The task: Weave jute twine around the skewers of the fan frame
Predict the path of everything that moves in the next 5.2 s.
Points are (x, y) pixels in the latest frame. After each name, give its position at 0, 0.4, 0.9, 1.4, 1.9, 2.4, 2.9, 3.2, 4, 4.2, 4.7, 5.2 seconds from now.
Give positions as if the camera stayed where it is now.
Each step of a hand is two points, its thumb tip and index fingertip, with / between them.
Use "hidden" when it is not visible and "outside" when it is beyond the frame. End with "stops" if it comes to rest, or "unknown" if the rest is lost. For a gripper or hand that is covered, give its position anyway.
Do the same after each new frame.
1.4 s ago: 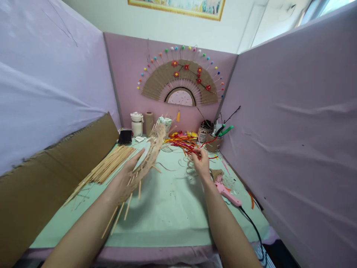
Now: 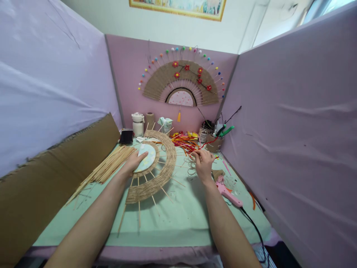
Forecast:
jute-woven skewer fan frame: (153, 165) (155, 166) (153, 169) (153, 176) (157, 181) (158, 182) (156, 181) (158, 185) (161, 193) (162, 196) (163, 199) (142, 171)
loose bundle of jute twine: (192, 167) (191, 168) (190, 167) (191, 167) (192, 166) (190, 166) (190, 167) (192, 164) (198, 162) (200, 163) (197, 163) (189, 173)
left hand: (149, 152)/(149, 153) (152, 154)/(152, 155) (151, 157)/(151, 158) (151, 164)/(152, 164) (154, 167)/(156, 165) (155, 166)/(158, 165) (153, 166)/(157, 165) (155, 169)/(160, 168) (159, 178)/(164, 176) (159, 180)/(165, 178) (160, 183)/(167, 181) (150, 165)/(158, 162)
right hand: (194, 152)/(192, 154) (191, 154)/(189, 156) (189, 154)/(189, 157) (195, 153)/(195, 154) (198, 151)/(198, 153) (185, 158)/(185, 161) (189, 156)/(187, 156) (194, 153)/(192, 155) (201, 150)/(199, 151) (205, 149)/(204, 148) (193, 154)/(193, 156) (184, 159)/(183, 161)

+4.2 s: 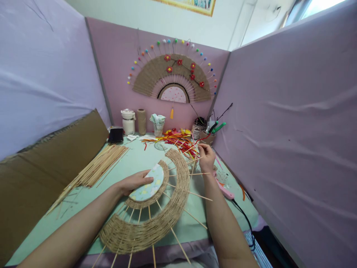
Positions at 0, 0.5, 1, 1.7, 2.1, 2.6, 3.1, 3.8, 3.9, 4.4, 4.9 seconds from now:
jute-woven skewer fan frame: (157, 196) (158, 199) (134, 171) (140, 132) (144, 135) (139, 138) (132, 135) (132, 135) (132, 135) (134, 139) (139, 145)
loose bundle of jute twine: (195, 160) (191, 160) (184, 171) (179, 163) (181, 163) (180, 166) (186, 172) (180, 167) (179, 166) (176, 170) (174, 174)
left hand: (154, 179)/(160, 177) (155, 182)/(162, 180) (144, 164)/(151, 161) (144, 148)/(148, 147) (154, 152)/(151, 153) (152, 152)/(155, 147) (145, 150)/(149, 144) (144, 149)/(149, 143) (144, 149)/(149, 143) (155, 153)/(157, 146) (165, 160)/(163, 147)
right hand: (199, 146)/(198, 145) (187, 152)/(187, 153) (179, 156)/(178, 158) (175, 157)/(173, 160) (176, 156)/(174, 161) (174, 157)/(172, 160) (187, 150)/(184, 151) unknown

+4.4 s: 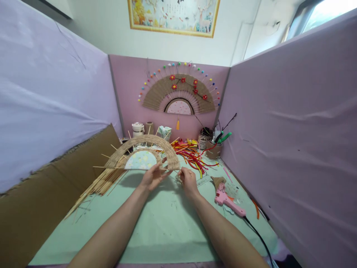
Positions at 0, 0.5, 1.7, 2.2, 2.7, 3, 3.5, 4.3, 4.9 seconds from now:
jute-woven skewer fan frame: (142, 150) (146, 156) (150, 127) (155, 138) (152, 135) (146, 137) (146, 149) (150, 155) (154, 159)
loose bundle of jute twine: (180, 180) (177, 184) (182, 184) (178, 189) (173, 197) (173, 193) (191, 182) (184, 182) (185, 184)
left hand: (161, 163)/(163, 156) (170, 170)/(169, 157) (168, 158)/(177, 135) (158, 183)/(174, 145) (164, 174)/(170, 146) (167, 167)/(168, 146) (167, 172)/(166, 155) (167, 176)/(169, 159) (169, 178)/(171, 163)

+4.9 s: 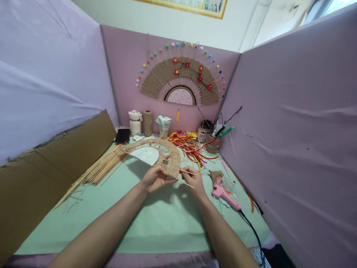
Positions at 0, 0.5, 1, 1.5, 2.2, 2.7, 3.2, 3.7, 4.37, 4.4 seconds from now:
jute-woven skewer fan frame: (152, 150) (153, 148) (147, 138) (157, 140) (162, 145) (160, 145) (154, 150) (160, 155) (164, 162) (164, 162)
loose bundle of jute twine: (185, 179) (190, 179) (188, 175) (187, 176) (188, 178) (190, 177) (188, 177) (195, 176) (192, 176) (192, 176)
left hand: (167, 171)/(169, 155) (164, 171)/(169, 155) (159, 169)/(165, 153) (156, 174)/(166, 156) (157, 177)/(170, 159) (149, 177)/(165, 159) (142, 181)/(158, 164) (140, 187)/(159, 171) (144, 194)/(164, 180) (144, 195)/(164, 181)
right hand: (180, 168)/(182, 176) (188, 168)/(187, 172) (185, 170)/(185, 174) (184, 171)/(184, 174) (183, 172)/(182, 177) (186, 169)/(184, 171) (191, 169)/(189, 168) (195, 166)/(194, 166) (191, 168)/(189, 167) (191, 168)/(190, 166)

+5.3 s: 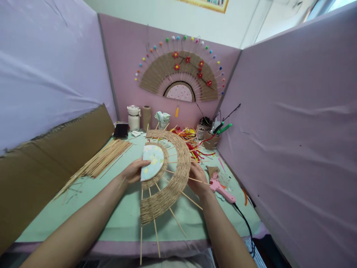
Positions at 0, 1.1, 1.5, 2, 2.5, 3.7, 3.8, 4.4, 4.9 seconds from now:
jute-woven skewer fan frame: (165, 167) (154, 167) (152, 167) (151, 169) (143, 155) (145, 169) (146, 170) (148, 172) (151, 175)
loose bundle of jute twine: hidden (188, 170) (189, 170) (190, 169) (172, 134) (177, 130) (177, 131) (178, 131) (185, 127)
left hand: (151, 163)/(155, 153) (147, 158)/(148, 157) (145, 158)/(146, 157) (143, 159)/(146, 159) (131, 147)/(138, 147) (139, 155)/(143, 157) (140, 156)/(142, 158) (139, 157)/(144, 158) (142, 160)/(146, 162)
right hand: (188, 164)/(187, 162) (193, 162)/(191, 163) (194, 162)/(194, 163) (193, 158)/(193, 161) (172, 133)/(171, 135) (177, 128)/(177, 130) (176, 128)/(176, 131) (177, 128)/(176, 131) (185, 123)/(184, 125)

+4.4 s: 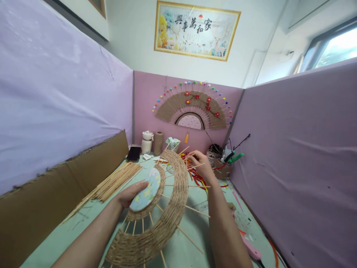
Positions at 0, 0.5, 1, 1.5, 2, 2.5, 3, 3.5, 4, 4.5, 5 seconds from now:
jute-woven skewer fan frame: (157, 201) (159, 205) (162, 213) (163, 212) (163, 213) (167, 221) (168, 224) (169, 225) (174, 219) stops
loose bundle of jute twine: (189, 159) (196, 155) (200, 161) (189, 160) (190, 160) (194, 161) (198, 162) (188, 164) (195, 163) (201, 156) (205, 156)
left hand: (150, 183)/(154, 184) (152, 186)/(156, 189) (156, 193)/(161, 195) (153, 191)/(159, 195) (153, 192)/(158, 197) (155, 201)/(165, 204) (156, 203)/(166, 207) (157, 204)/(167, 206) (163, 199)/(170, 195) stops
right hand: (188, 156)/(187, 158) (196, 152)/(195, 153) (201, 156)/(201, 158) (184, 158)/(186, 162) (186, 162)/(185, 162) (192, 156)/(192, 157) (197, 155)/(197, 155) (185, 165)/(187, 166) (193, 160)/(194, 165) (204, 152)/(200, 156) (209, 152)/(204, 155)

